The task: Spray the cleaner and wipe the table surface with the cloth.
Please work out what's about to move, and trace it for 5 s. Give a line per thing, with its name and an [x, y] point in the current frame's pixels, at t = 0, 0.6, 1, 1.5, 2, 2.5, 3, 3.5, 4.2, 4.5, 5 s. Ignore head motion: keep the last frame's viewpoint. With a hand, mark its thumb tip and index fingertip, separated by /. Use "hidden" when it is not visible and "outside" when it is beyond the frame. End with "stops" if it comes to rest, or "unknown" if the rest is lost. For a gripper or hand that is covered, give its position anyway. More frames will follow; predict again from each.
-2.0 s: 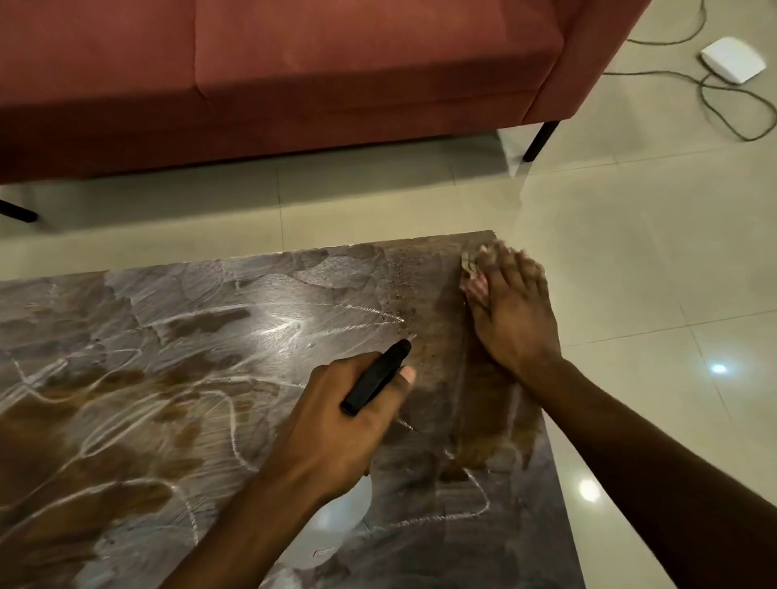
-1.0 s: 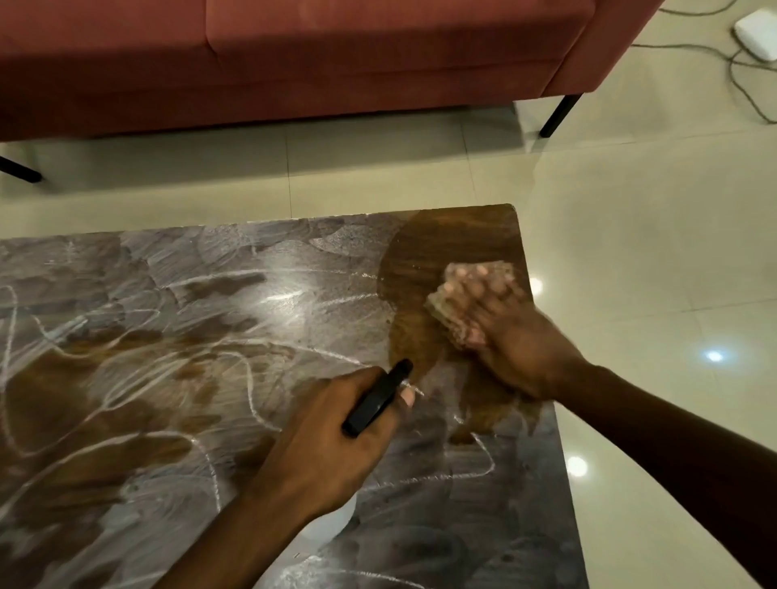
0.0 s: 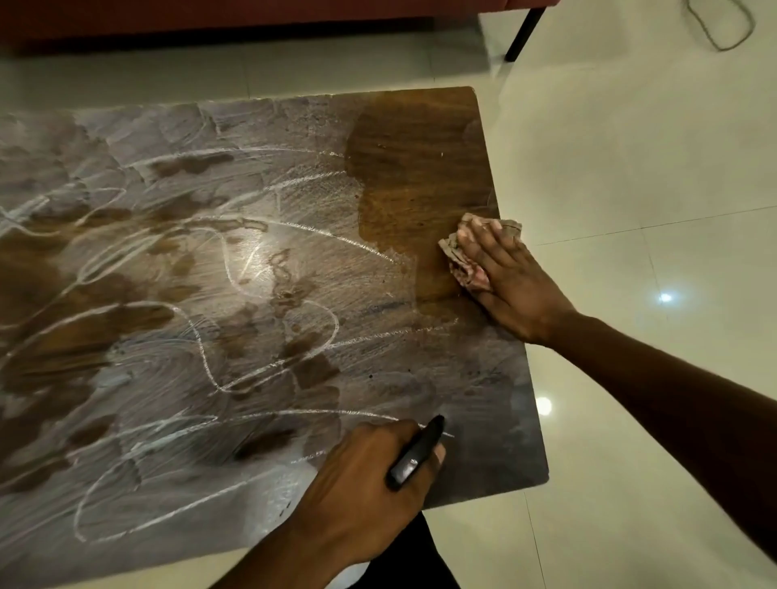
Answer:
white spray bottle with black nozzle: [356, 556] outside outside outside outside [188, 579] [201, 527] [223, 395] [199, 340] [204, 291] [211, 256]
red checkered cloth: [478, 250] [469, 420] [496, 455] [380, 506] [368, 418] [425, 308] [405, 286] [347, 312] [363, 174] [279, 211] [324, 116]
left hand: [441, 442]/[411, 471] [454, 541]/[448, 563] [441, 537]/[413, 559] [355, 502]/[340, 525] [295, 489]/[286, 517] [254, 433]/[264, 454] [272, 382]/[278, 415] [272, 272]/[285, 300] [240, 222]/[249, 262] [241, 178]/[249, 215] [231, 141]/[239, 180]
right hand: [467, 291]/[460, 240] [488, 456]/[463, 412] [489, 500]/[475, 452] [375, 546]/[351, 496] [341, 482]/[335, 430] [398, 334]/[422, 281] [402, 315]/[405, 260] [364, 345]/[324, 307] [369, 203]/[361, 152] [294, 263]/[257, 225] [293, 169]/[292, 120]

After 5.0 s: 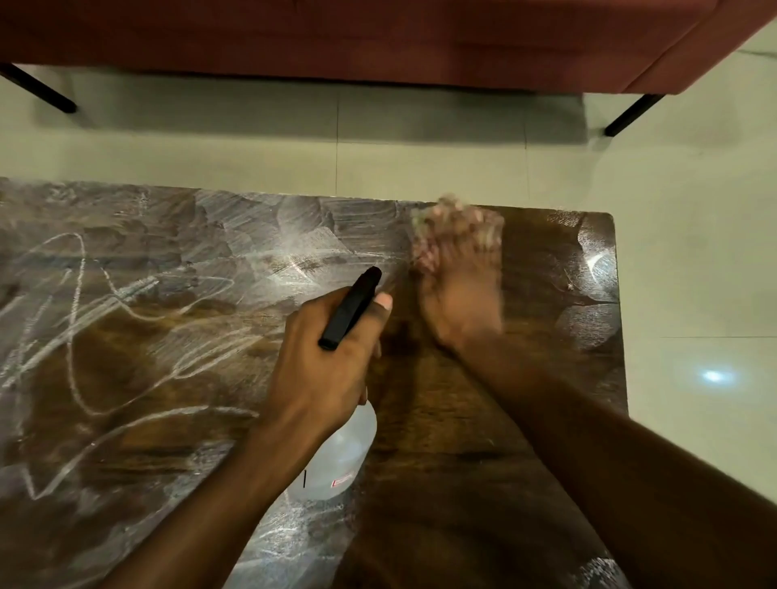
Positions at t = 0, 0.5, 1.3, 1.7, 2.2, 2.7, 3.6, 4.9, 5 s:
white spray bottle with black nozzle: [342, 432] [270, 457] [170, 540] [152, 514] [109, 563] outside outside outside outside
red checkered cloth: [455, 236] [489, 241] [291, 310] [360, 216] [378, 262] [377, 368] outside [343, 523] [311, 533]
left hand: [380, 295]/[378, 335] [306, 309]/[314, 334] [234, 380]/[255, 391] [202, 361]/[204, 404] [201, 413]/[184, 456] [227, 515]/[200, 562] outside outside outside
right hand: [411, 286]/[417, 231] [456, 262]/[497, 215] [301, 350]/[263, 297] [333, 240]/[347, 186] [348, 312]/[353, 253] [351, 400]/[376, 345] outside [319, 564]/[349, 495] [270, 576]/[293, 506]

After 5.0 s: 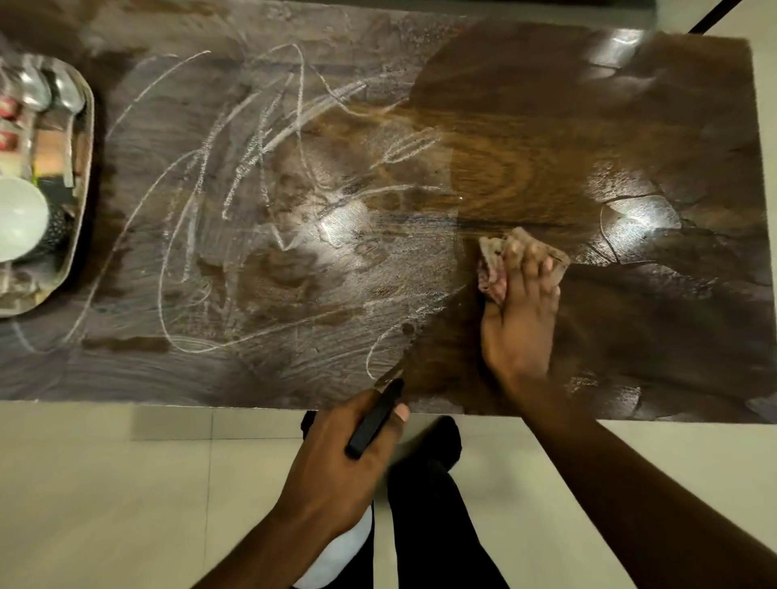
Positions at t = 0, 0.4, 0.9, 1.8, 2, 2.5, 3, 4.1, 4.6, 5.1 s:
white spray bottle with black nozzle: [346, 528] [314, 489] [281, 429] [292, 263] [304, 234] [320, 178] [313, 151] [210, 165] [162, 175] [110, 223]
red checkered cloth: [521, 265] [464, 349] [385, 325] [491, 126] [383, 194] [462, 45] [426, 44] [294, 161] [227, 107] [269, 57]
left hand: [399, 398]/[389, 434] [363, 360]/[356, 396] [339, 300]/[341, 335] [336, 150]/[346, 183] [345, 124]/[346, 173] [343, 82]/[350, 122] [329, 45]/[338, 80] [232, 67]/[243, 109] [175, 73]/[194, 104] [146, 123]/[167, 166]
right hand: [483, 305]/[498, 254] [482, 372]/[462, 323] [395, 360]/[366, 320] [462, 163]/[484, 119] [365, 251]/[353, 209] [440, 77]/[464, 32] [436, 71]/[439, 20] [315, 188]/[274, 157] [254, 165]/[228, 140] [271, 93]/[266, 39]

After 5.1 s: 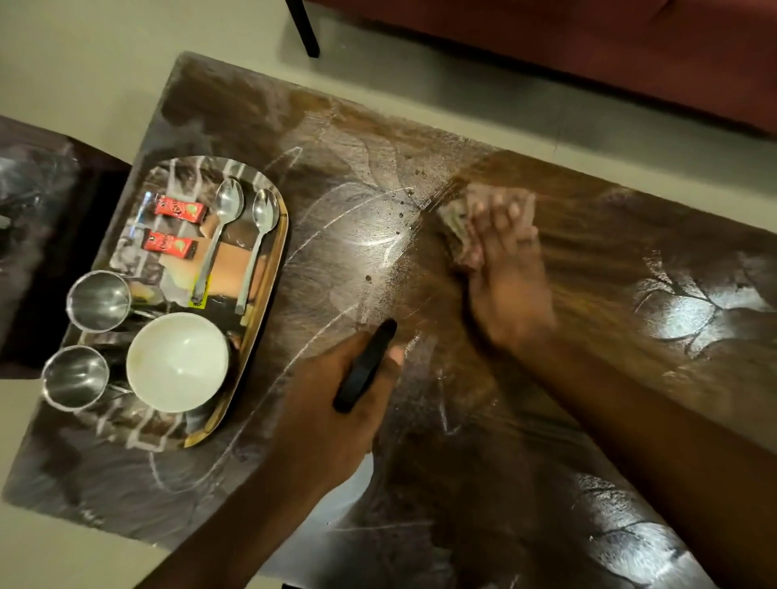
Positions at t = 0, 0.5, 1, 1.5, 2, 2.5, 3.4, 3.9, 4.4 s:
white spray bottle with black nozzle: [345, 480] [328, 545] outside outside outside outside outside outside [254, 574]
red checkered cloth: [488, 223] [519, 288] [541, 390] [492, 564] outside [338, 572] [386, 389] [321, 465] [324, 468]
left hand: [399, 354]/[392, 380] [399, 429]/[383, 453] [395, 501]/[378, 521] outside outside outside outside [262, 526]/[270, 531] [285, 452]/[299, 455]
right hand: [477, 260]/[489, 203] [498, 327]/[515, 278] [534, 430]/[551, 375] outside/[514, 551] outside outside/[340, 574] [385, 429]/[385, 373] [348, 492]/[317, 436] [336, 497]/[299, 454]

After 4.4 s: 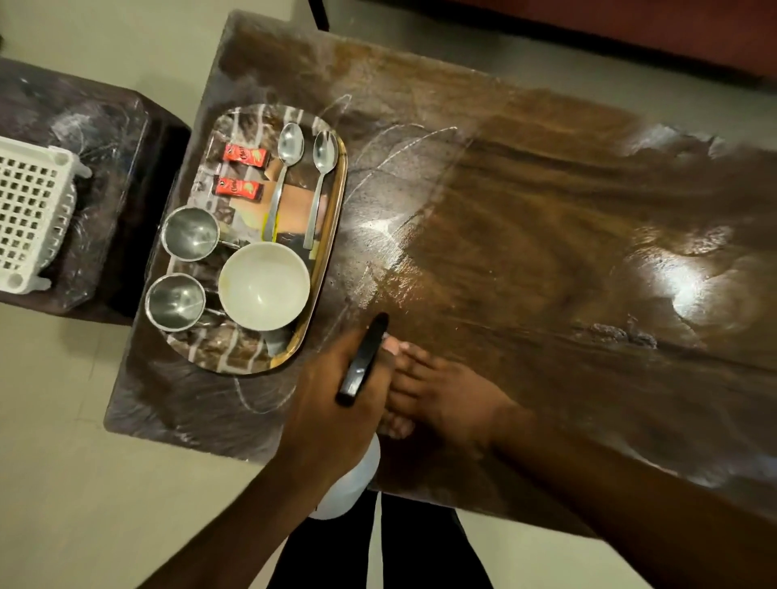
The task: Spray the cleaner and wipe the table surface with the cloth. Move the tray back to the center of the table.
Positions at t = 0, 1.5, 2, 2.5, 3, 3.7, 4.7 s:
white spray bottle with black nozzle: [350, 466] [402, 313] [333, 416] [296, 454] [296, 434] stops
red checkered cloth: [393, 386] [537, 117] [426, 379] [383, 445] [394, 449] stops
left hand: [385, 341]/[391, 349] [449, 186]/[438, 217] [366, 340]/[369, 350] [309, 442]/[310, 404] [198, 395]/[205, 381] [216, 370]/[194, 343] unknown
right hand: [406, 412]/[370, 374] [522, 160]/[531, 117] [441, 426]/[420, 369] [391, 494]/[378, 442] [338, 164]/[340, 144] [306, 114]/[289, 106] unknown

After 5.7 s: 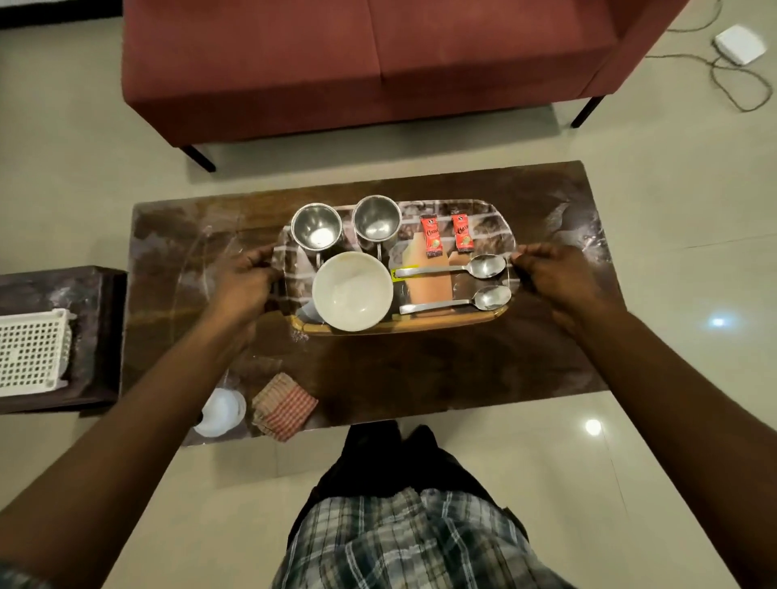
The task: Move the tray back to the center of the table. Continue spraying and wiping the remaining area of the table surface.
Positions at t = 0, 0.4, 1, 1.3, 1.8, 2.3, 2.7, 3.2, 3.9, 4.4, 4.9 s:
white spray bottle with black nozzle: [217, 412] [217, 412] [217, 412] [217, 412] [217, 412] [217, 412] [217, 412] [217, 412] [220, 410] [175, 378] [173, 318]
red checkered cloth: [284, 407] [284, 407] [284, 407] [284, 407] [284, 407] [284, 407] [284, 407] [277, 404] [305, 401] [288, 401] [285, 232]
patterned serving tray with dishes: [396, 266] [393, 263] [386, 280] stops
left hand: [277, 273]/[293, 255] [300, 272]/[304, 253] [309, 292]/[315, 276] [309, 295]/[316, 279] [307, 283]/[306, 281] [233, 272]/[239, 269] [131, 392]/[115, 367] [173, 459]/[148, 396] [215, 403]/[212, 368] [161, 334]/[164, 336] [166, 258]/[168, 260]
right hand: [512, 258]/[508, 256] [485, 256]/[480, 255] [454, 271]/[456, 270] [454, 271]/[457, 270] [458, 264]/[460, 261] [372, 312]/[367, 295] [289, 400]/[274, 382] [258, 425]/[258, 399] [269, 436]/[271, 393] [260, 412]/[263, 391] [264, 252]/[261, 222]

